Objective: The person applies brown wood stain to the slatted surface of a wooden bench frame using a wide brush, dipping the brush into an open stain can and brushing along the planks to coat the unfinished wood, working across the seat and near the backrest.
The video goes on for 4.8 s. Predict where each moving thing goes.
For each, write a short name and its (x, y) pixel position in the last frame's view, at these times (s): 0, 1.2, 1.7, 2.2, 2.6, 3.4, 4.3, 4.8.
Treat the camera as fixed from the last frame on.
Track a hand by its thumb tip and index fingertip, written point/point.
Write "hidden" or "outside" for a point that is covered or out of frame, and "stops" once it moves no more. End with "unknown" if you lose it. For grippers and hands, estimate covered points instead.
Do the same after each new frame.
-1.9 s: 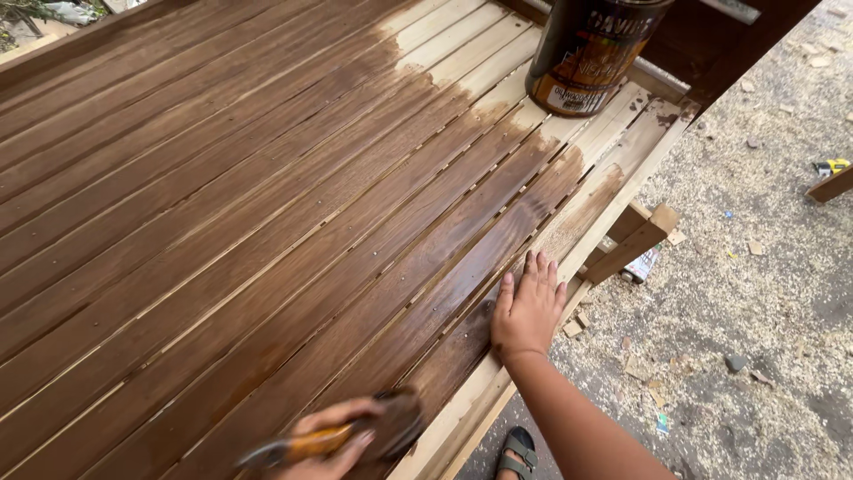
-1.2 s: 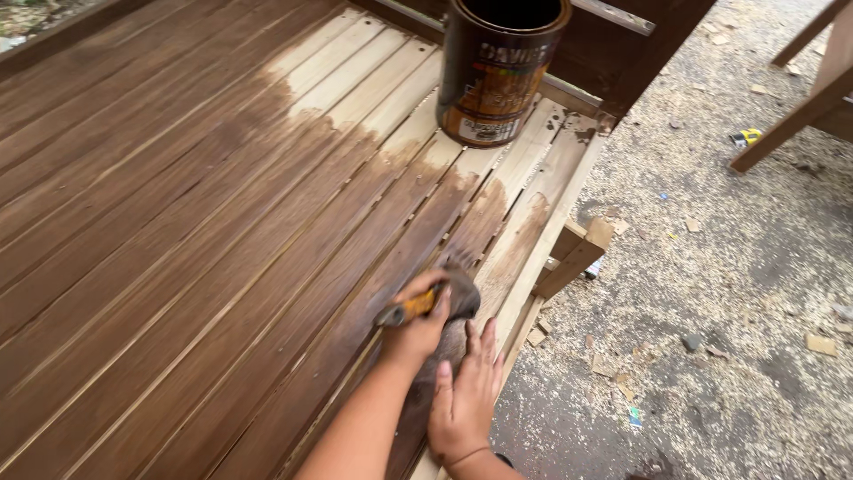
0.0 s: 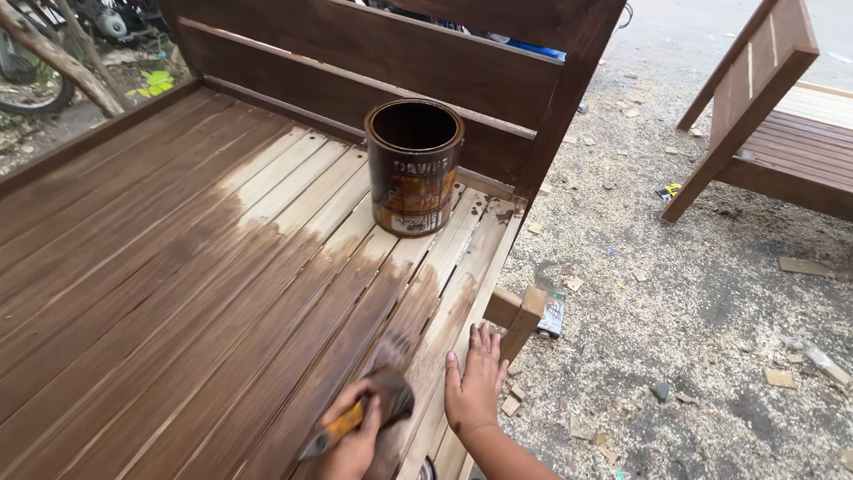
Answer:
wide brush with orange handle: (363, 412) (338, 454) (395, 400) (403, 374) (336, 437) (336, 469) (346, 451) (407, 362)
left hand: (384, 380)/(374, 363) (366, 437)/(363, 420) (412, 393)/(403, 370) (416, 376)/(416, 347) (342, 456)/(350, 429) (340, 476)/(361, 450) (348, 469)/(368, 427) (419, 371)/(419, 344)
right hand: (449, 351)/(476, 318) (449, 347)/(476, 323) (461, 323)/(492, 309) (453, 345)/(487, 327) (451, 350)/(484, 333) (453, 341)/(486, 324) stops

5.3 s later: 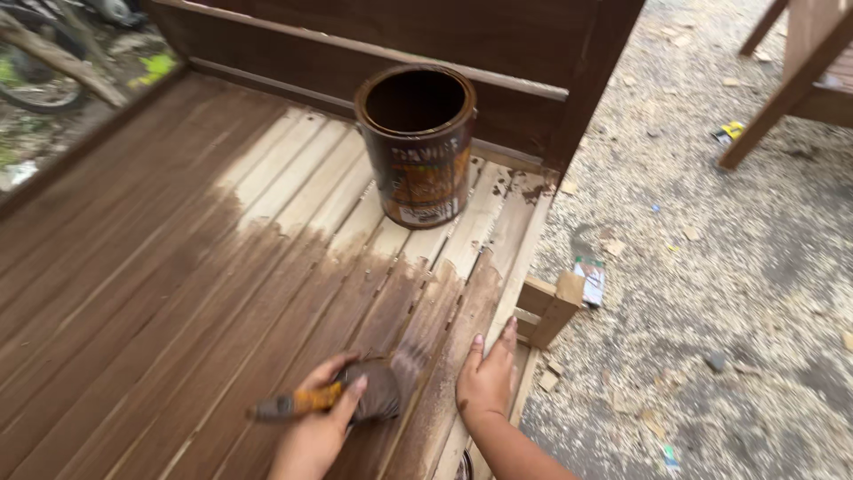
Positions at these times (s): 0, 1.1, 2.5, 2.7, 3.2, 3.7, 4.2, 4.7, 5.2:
wide brush with orange handle: (333, 397) (432, 106) (364, 137) (361, 223) (378, 432) (371, 462) (374, 465) (378, 476) outside
left hand: (366, 384)/(359, 360) (456, 126)/(438, 123) (306, 153)/(331, 147) (296, 243)/(316, 239) (337, 461)/(342, 440) outside/(357, 464) outside/(364, 474) outside outside
right hand: (479, 335)/(516, 315) (475, 153)/(478, 137) (482, 208)/(480, 196) (493, 229)/(492, 217) (487, 293)/(490, 279) (494, 299)/(496, 284) (480, 304)/(487, 281) (507, 345)/(531, 318) (509, 349)/(530, 323)

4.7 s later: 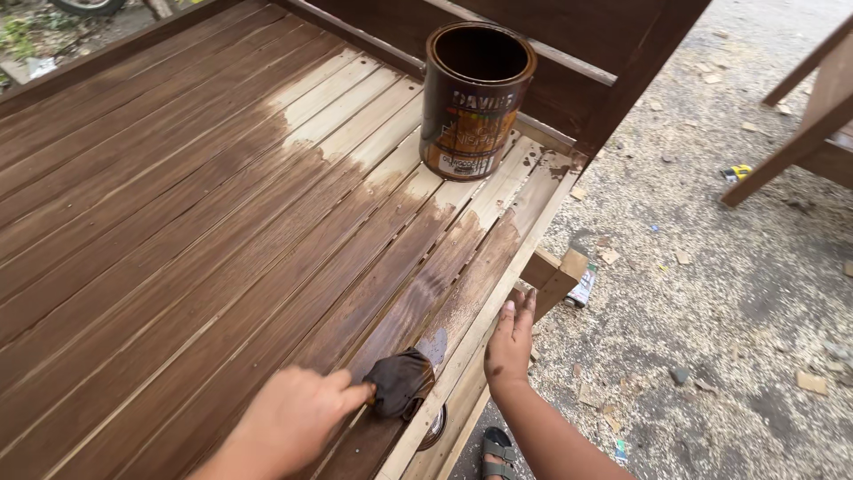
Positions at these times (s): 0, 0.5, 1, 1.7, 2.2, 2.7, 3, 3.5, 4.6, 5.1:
wide brush with orange handle: (376, 388) (346, 422) (409, 358) (391, 387) (403, 357) (391, 422) outside (359, 440) (418, 364) (510, 228)
left hand: (333, 411)/(363, 394) (303, 449)/(331, 418) (393, 393)/(403, 358) (368, 427)/(383, 389) (436, 354)/(419, 333) (402, 449)/(418, 410) outside (374, 478)/(391, 456) (427, 405)/(439, 390) (527, 240)/(531, 226)
right hand: (509, 303)/(534, 286) (510, 309)/(531, 291) (491, 327)/(509, 308) (497, 314)/(521, 299) (520, 293)/(545, 291) (525, 286)/(548, 286) (492, 285)/(539, 269) (439, 309)/(467, 274) (540, 297)/(547, 275) (576, 282)/(579, 265)

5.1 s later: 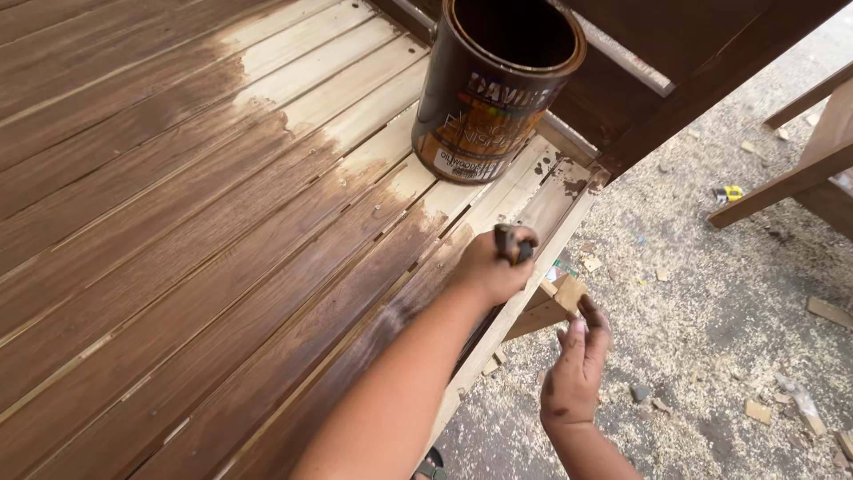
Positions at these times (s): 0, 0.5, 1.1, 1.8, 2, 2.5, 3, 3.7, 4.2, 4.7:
wide brush with orange handle: (510, 247) (396, 381) (387, 406) (517, 220) (484, 260) (344, 418) (374, 362) (419, 306) (429, 302) (290, 416)
left hand: (529, 265)/(535, 248) (417, 404)/(432, 379) (387, 451)/(400, 434) (542, 229)/(545, 210) (503, 272)/(508, 251) (375, 428)/(381, 401) (404, 349)/(401, 328) (431, 307)/(426, 283) (446, 290)/(441, 262) (321, 402)/(320, 373)
right hand: (579, 325)/(584, 301) (525, 326)/(535, 308) (538, 319)/(547, 305) (572, 250)/(579, 238) (547, 255)/(562, 239) (500, 288)/(534, 272) (502, 280)/(533, 279) (506, 285)/(532, 281) (500, 289)/(525, 284) (497, 282)/(522, 279)

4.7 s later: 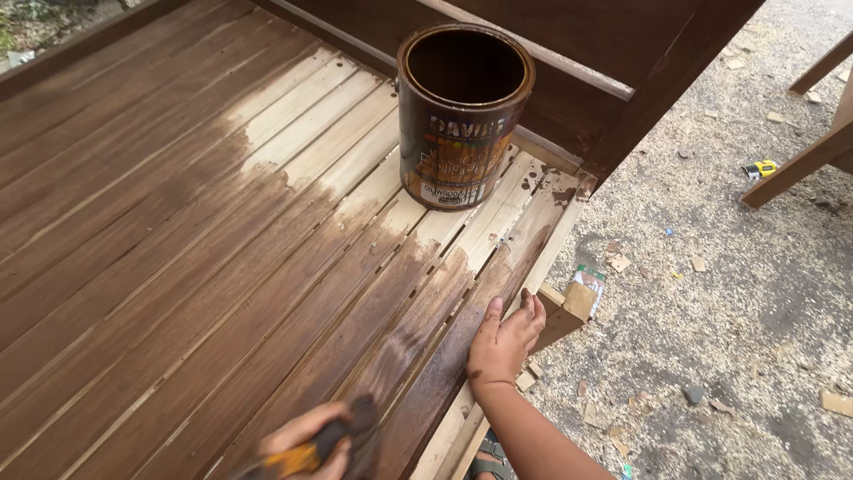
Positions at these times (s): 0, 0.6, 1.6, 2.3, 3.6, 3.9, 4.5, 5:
wide brush with orange handle: (317, 448) (455, 300) hidden (391, 79) (447, 103) (374, 64) (309, 97) (313, 91)
open can of wood stain: (460, 117) (460, 117) (460, 117) (460, 117) (445, 122) (421, 108) (382, 64) (387, 51)
left hand: (345, 433)/(341, 405) (468, 293)/(471, 267) (346, 355)/(340, 335) (413, 81)/(405, 75) (445, 123)/(440, 117) (379, 45)/(372, 54) (280, 105)/(291, 98) (290, 96)/(292, 89)
right hand: (499, 299)/(526, 292) (491, 310)/(521, 300) (482, 295)/(518, 289) (514, 154)/(512, 161) (496, 132)/(472, 133) (459, 130)/(426, 141) (423, 95)/(415, 119) (384, 79)/(406, 96)

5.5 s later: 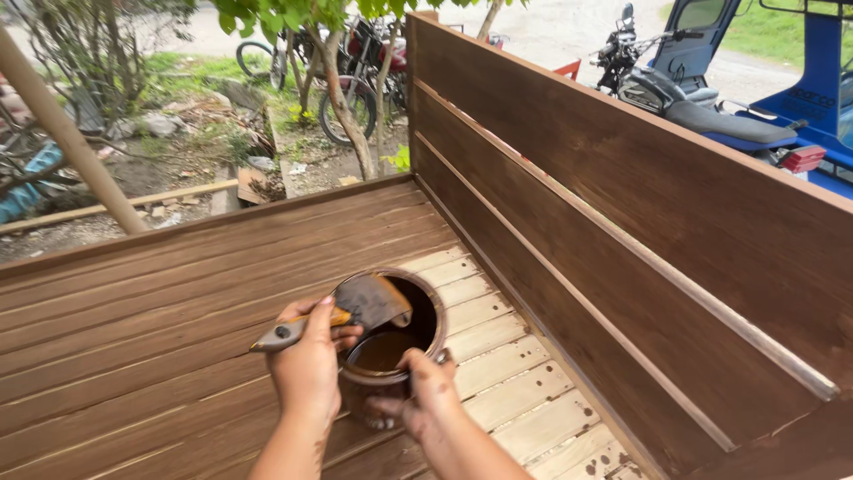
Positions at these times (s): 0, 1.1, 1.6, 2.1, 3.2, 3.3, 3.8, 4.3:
wide brush with orange handle: (340, 315) (63, 440) (55, 442) (185, 364) (553, 417) (551, 401) (486, 300) (522, 341)
open can of wood stain: (386, 349) outside outside outside hidden hidden hidden hidden
left hand: (323, 300)/(323, 303) outside/(61, 393) outside/(49, 415) (142, 358)/(176, 348) (568, 421)/(562, 408) (564, 402)/(558, 389) (503, 296)/(496, 291) (528, 323)/(528, 330)
right hand: (403, 359)/(435, 345) (177, 407)/(257, 421) (261, 405)/(299, 406) (348, 423)/(380, 408) outside/(632, 479) outside/(623, 474) outside outside

